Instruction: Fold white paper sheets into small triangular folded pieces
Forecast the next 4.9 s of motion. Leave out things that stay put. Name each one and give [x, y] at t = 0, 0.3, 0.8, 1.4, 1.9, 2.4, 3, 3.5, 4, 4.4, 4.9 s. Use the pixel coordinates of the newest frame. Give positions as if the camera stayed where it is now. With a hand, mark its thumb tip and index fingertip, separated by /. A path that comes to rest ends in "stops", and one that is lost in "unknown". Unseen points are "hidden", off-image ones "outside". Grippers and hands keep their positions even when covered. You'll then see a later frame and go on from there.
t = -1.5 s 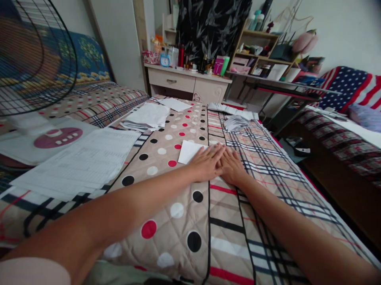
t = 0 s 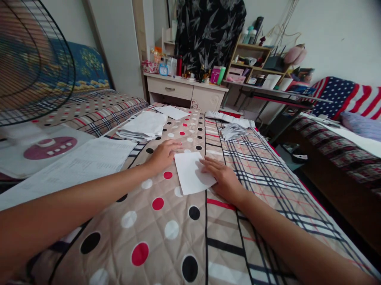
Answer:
small folded white paper: [193, 172] [195, 171] [200, 160] [201, 160] [199, 164] [199, 159] [198, 155] stops
left hand: [174, 152]/[185, 149] [175, 174]/[195, 174] [195, 162]/[192, 166] [195, 164]/[194, 163] [196, 164]/[192, 167] [193, 158]/[191, 159] [190, 151]/[189, 154] [191, 153]/[187, 157] stops
right hand: [212, 179]/[200, 173] [211, 183]/[202, 181] [209, 166]/[216, 172] [211, 163]/[216, 168] [210, 169]/[218, 180] [210, 152]/[208, 159] [210, 153]/[206, 154] [212, 153]/[213, 156] [214, 152]/[217, 157] stops

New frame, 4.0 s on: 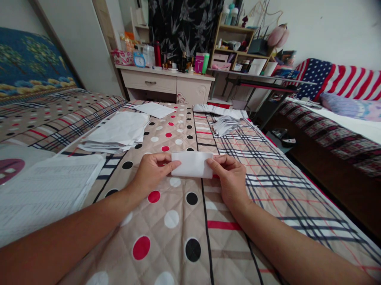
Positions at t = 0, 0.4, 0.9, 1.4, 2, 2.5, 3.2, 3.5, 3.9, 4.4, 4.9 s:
small folded white paper: [192, 165] [193, 165] [193, 164] [193, 165] [192, 164] [192, 165] [191, 166] [192, 166] [192, 166] [190, 170] [188, 174]
left hand: [181, 163]/[174, 170] [182, 163]/[175, 169] [182, 163]/[176, 168] [182, 163]/[175, 169] [182, 163]/[172, 169] [181, 162]/[171, 168] [182, 162]/[168, 154] [181, 161]/[169, 152] [181, 162]/[170, 152] [179, 166]/[174, 155] [178, 168]/[186, 161]
right hand: [209, 159]/[213, 164] [209, 159]/[215, 166] [209, 159]/[215, 165] [209, 159]/[215, 164] [208, 159]/[216, 165] [208, 160]/[215, 165] [208, 160]/[218, 159] [209, 160]/[219, 158] [209, 159]/[218, 157] [203, 164]/[211, 162] [204, 169]/[202, 168]

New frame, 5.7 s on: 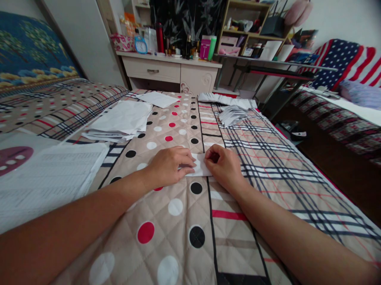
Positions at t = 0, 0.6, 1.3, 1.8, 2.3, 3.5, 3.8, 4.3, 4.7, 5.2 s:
small folded white paper: [196, 165] [202, 165] [189, 168] [193, 165] [195, 164] [193, 183] [196, 187] [197, 184] [193, 174] [191, 169]
right hand: [208, 160]/[206, 159] [152, 210]/[172, 147] [187, 189]/[194, 159] [203, 160]/[203, 149] [207, 155]/[203, 153] [200, 166]/[199, 170] [200, 169]/[199, 174] [203, 167]/[204, 171] [209, 161]/[213, 165] [210, 155]/[217, 162]

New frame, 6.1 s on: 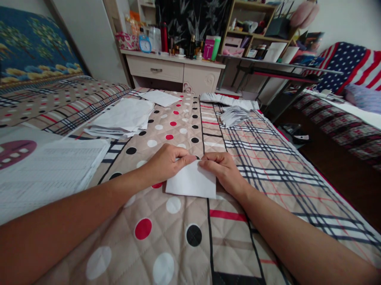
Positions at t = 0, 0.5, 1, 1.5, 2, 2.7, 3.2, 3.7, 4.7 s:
small folded white paper: [191, 179] [200, 148] [205, 144] [196, 153] [194, 152] [200, 145] [185, 166] [187, 177] [196, 162]
left hand: [194, 157]/[184, 167] [193, 152]/[186, 162] [194, 156]/[185, 166] [197, 164]/[186, 170] [192, 149]/[183, 159] [177, 134]/[170, 150] [196, 152]/[196, 156] [188, 160]/[188, 168] [190, 148]/[188, 150]
right hand: [200, 162]/[209, 172] [213, 145]/[213, 154] [205, 151]/[202, 153] [200, 157]/[198, 162] [199, 164]/[199, 162] [207, 158]/[213, 166] [197, 169]/[203, 175] [199, 161]/[205, 169] [211, 151]/[215, 158]

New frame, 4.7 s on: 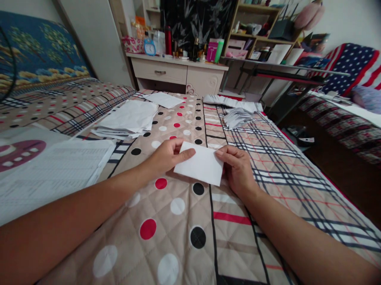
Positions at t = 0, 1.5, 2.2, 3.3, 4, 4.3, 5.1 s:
small folded white paper: [200, 163] [194, 152] [195, 150] [198, 157] [202, 148] [202, 153] [199, 155]
left hand: [194, 149]/[192, 152] [190, 142]/[189, 140] [186, 144]/[190, 143] [183, 141]/[188, 143] [196, 159]/[198, 137] [197, 172]/[203, 168] [187, 169]/[197, 172]
right hand: [215, 153]/[219, 160] [208, 151]/[208, 147] [207, 153]/[206, 151] [221, 146]/[220, 159] [212, 154]/[215, 155] [215, 149]/[220, 153] [212, 160]/[211, 158]

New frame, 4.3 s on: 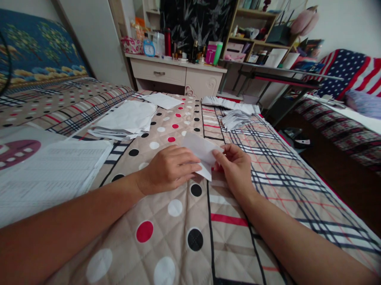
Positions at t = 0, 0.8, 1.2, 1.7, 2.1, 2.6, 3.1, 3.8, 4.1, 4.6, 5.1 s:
small folded white paper: [201, 154] [198, 157] [191, 160] [196, 160] [197, 159] [197, 159] [197, 158] stops
left hand: [195, 174]/[201, 169] [185, 171]/[195, 173] [193, 183]/[195, 185] [192, 179]/[199, 180] [193, 180]/[198, 180] [191, 181]/[197, 182] [194, 180]/[199, 180] [192, 165]/[186, 168] [193, 162]/[185, 165] stops
right hand: [213, 150]/[218, 154] [210, 161]/[209, 159] [206, 166]/[210, 164] [215, 172]/[212, 164] [210, 171]/[211, 165] stops

